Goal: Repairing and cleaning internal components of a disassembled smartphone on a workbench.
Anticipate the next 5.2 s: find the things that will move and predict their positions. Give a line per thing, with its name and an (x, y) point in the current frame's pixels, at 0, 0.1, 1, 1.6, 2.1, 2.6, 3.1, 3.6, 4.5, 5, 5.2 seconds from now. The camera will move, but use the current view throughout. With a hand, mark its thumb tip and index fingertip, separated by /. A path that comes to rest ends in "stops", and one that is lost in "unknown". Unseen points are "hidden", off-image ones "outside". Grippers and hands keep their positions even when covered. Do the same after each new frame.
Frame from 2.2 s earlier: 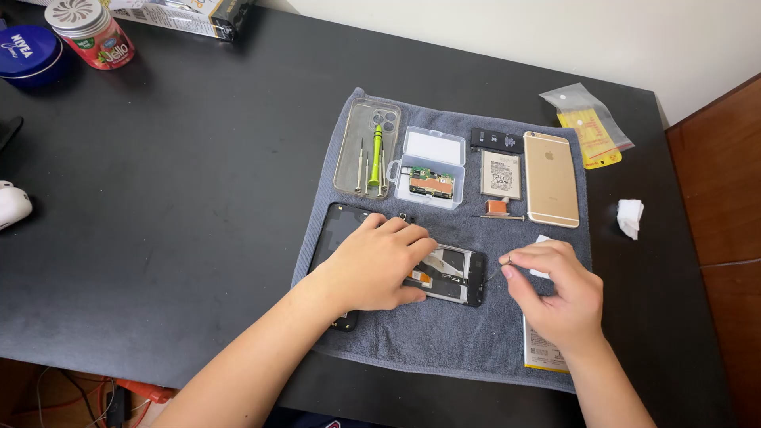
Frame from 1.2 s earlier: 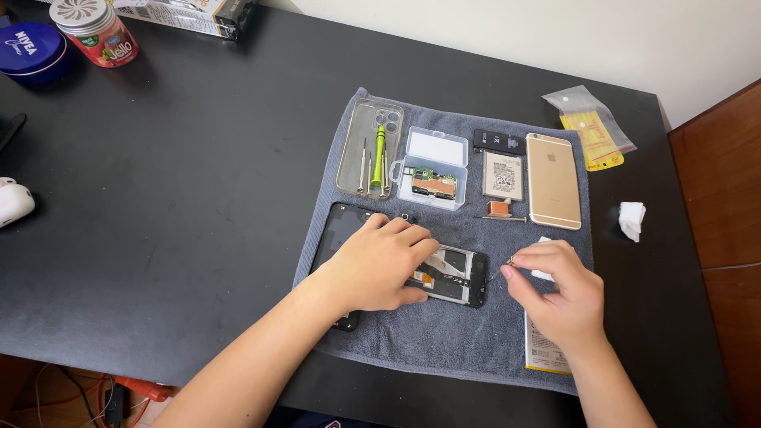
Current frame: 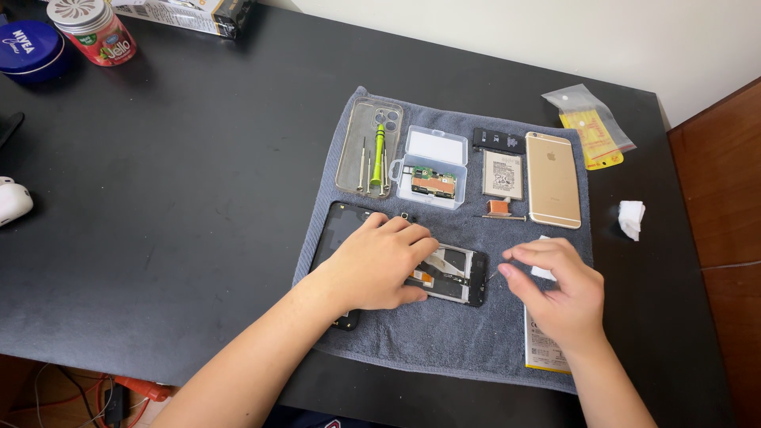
small silver precision screwdriver: (499, 270) (500, 269) (500, 269) (500, 269) (504, 267) (501, 269) (506, 269) (528, 254) (546, 251) stops
left hand: (421, 298)/(427, 254) (422, 298)/(426, 253) (420, 298)/(428, 253) (421, 298)/(427, 254) (421, 297)/(426, 253) (421, 297)/(427, 253) (425, 299)/(430, 256) (466, 279)/(482, 278) (497, 269)/(490, 282) stops
right hand: (504, 263)/(509, 257) (507, 262)/(512, 257) (510, 260)/(512, 253) (510, 261)/(510, 253) (512, 258)/(516, 251) (505, 263)/(508, 254) (520, 256)/(528, 245) (530, 247)/(540, 234) (554, 238)/(564, 226) stops

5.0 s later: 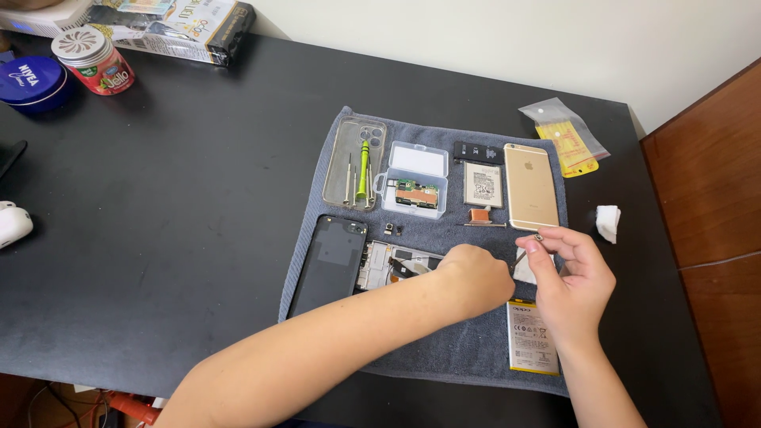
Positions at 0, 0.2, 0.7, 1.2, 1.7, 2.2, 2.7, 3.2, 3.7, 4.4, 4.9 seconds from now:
small silver precision screwdriver: (522, 256) (521, 255) (522, 255) (517, 259) (515, 260) (474, 286) stops
left hand: (487, 279)/(477, 292) (485, 278)/(476, 290) (474, 289)/(474, 286) (414, 192)/(418, 187) (420, 189)/(422, 188) (416, 310)/(423, 261) (420, 306)/(423, 258) stops
right hand: (528, 242)/(538, 230) (528, 242)/(539, 230) (527, 243)/(538, 231) (523, 244)/(532, 232) (521, 247)/(529, 235) (480, 278)/(481, 273) (477, 278)/(478, 274) (476, 278)/(477, 274) (475, 280)/(480, 278) (473, 279)/(483, 279) (472, 284)/(484, 284)

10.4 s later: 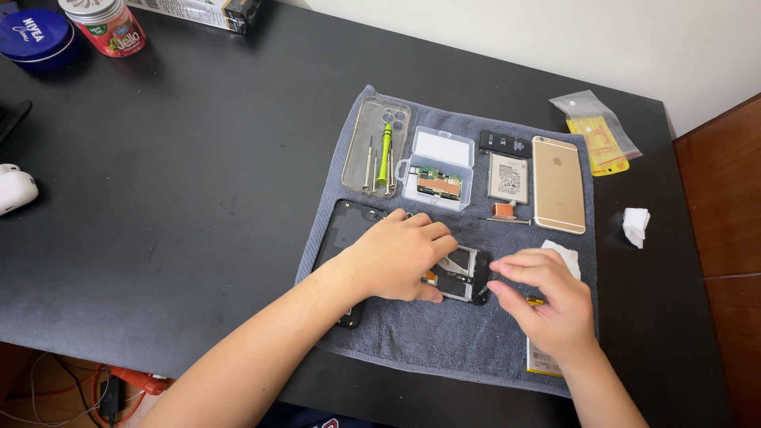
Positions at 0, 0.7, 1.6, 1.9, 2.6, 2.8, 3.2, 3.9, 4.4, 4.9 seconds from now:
small silver precision screwdriver: (490, 285) (489, 285) (490, 283) (489, 283) (490, 284) (490, 285) (491, 285) (490, 285) (502, 278) (519, 268)
left hand: (437, 301)/(445, 251) (438, 301)/(442, 252) (438, 301)/(441, 252) (437, 301)/(442, 251) (437, 300)/(444, 251) (437, 301)/(442, 252) (437, 300)/(442, 252) (438, 301)/(441, 252) (445, 302)/(451, 260) (464, 304)/(462, 296)
right hand: (490, 284)/(502, 273) (495, 281)/(496, 274) (500, 282)/(500, 275) (492, 281)/(500, 271) (494, 283)/(498, 275) (495, 285)/(499, 276) (498, 282)/(501, 277) (501, 283)/(497, 280) (519, 275)/(521, 266) (537, 265)/(544, 257)

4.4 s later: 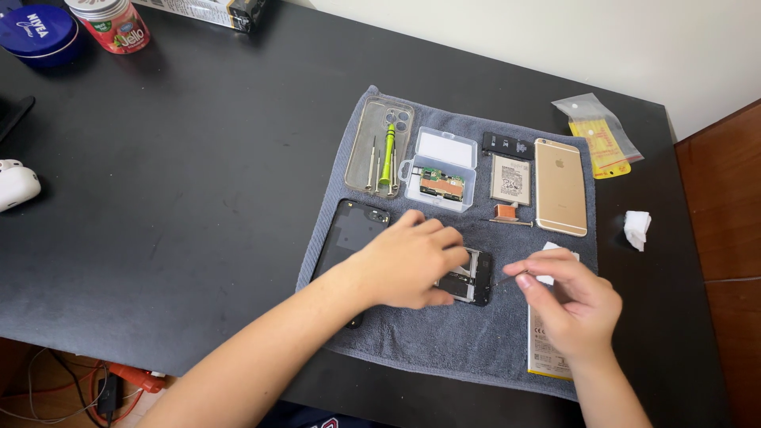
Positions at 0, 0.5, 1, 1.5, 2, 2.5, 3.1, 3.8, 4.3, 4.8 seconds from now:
small silver precision screwdriver: (504, 279) (522, 270) (523, 270) (524, 272) (527, 271) (529, 273) (532, 272) (530, 267) (512, 264) hidden
left hand: (447, 303)/(454, 261) (466, 306)/(464, 298) (471, 303)/(474, 293) (467, 299)/(473, 293) (477, 308)/(472, 298) (446, 190)/(436, 184) (458, 192)/(444, 180) (423, 289)/(430, 239) (417, 303)/(431, 252) (419, 302)/(435, 250)
right hand: (521, 277)/(523, 268) (539, 267)/(547, 259) (535, 265)/(542, 255) (536, 265)/(541, 255) (538, 266)/(544, 257) (539, 268)/(544, 257) (540, 270)/(546, 259) (537, 256)/(536, 249) (508, 265)/(505, 256) (474, 316)/(474, 261)

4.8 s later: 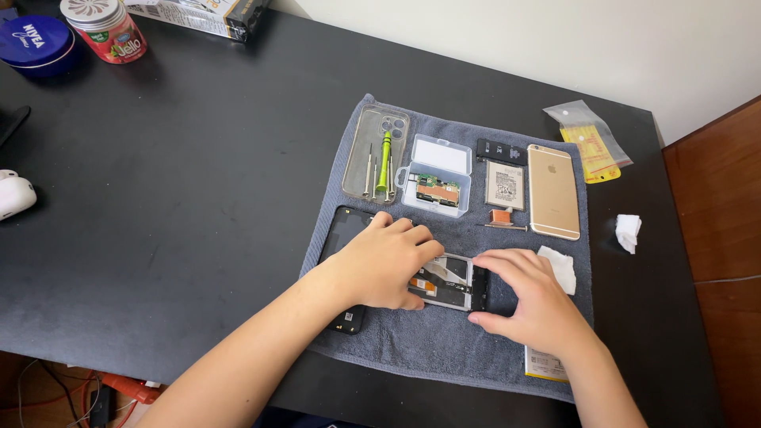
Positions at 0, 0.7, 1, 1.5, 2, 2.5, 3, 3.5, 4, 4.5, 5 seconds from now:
black plastic phone speaker cover: (480, 288) (480, 288) (480, 288) (480, 288) (480, 288) (480, 288) (480, 288) (480, 288) (480, 288) (492, 289) (499, 268)
left hand: (419, 307)/(433, 256) (456, 297)/(468, 290) (465, 290)/(482, 294) (466, 288)/(483, 293) (474, 285)/(475, 291) (478, 287)/(487, 285) (467, 293)/(483, 283) (473, 293)/(480, 285) (465, 286)/(487, 283) (422, 265)/(425, 255) (422, 314)/(444, 250)
right hand: (473, 321)/(472, 266) (479, 320)/(482, 259) (487, 321)/(489, 255) (485, 321)/(491, 249) (485, 322)/(495, 248) (482, 321)/(494, 245) (481, 322)/(492, 241) (482, 321)/(490, 243) (484, 323)/(489, 246) (486, 310)/(486, 298) (510, 272)/(510, 270)

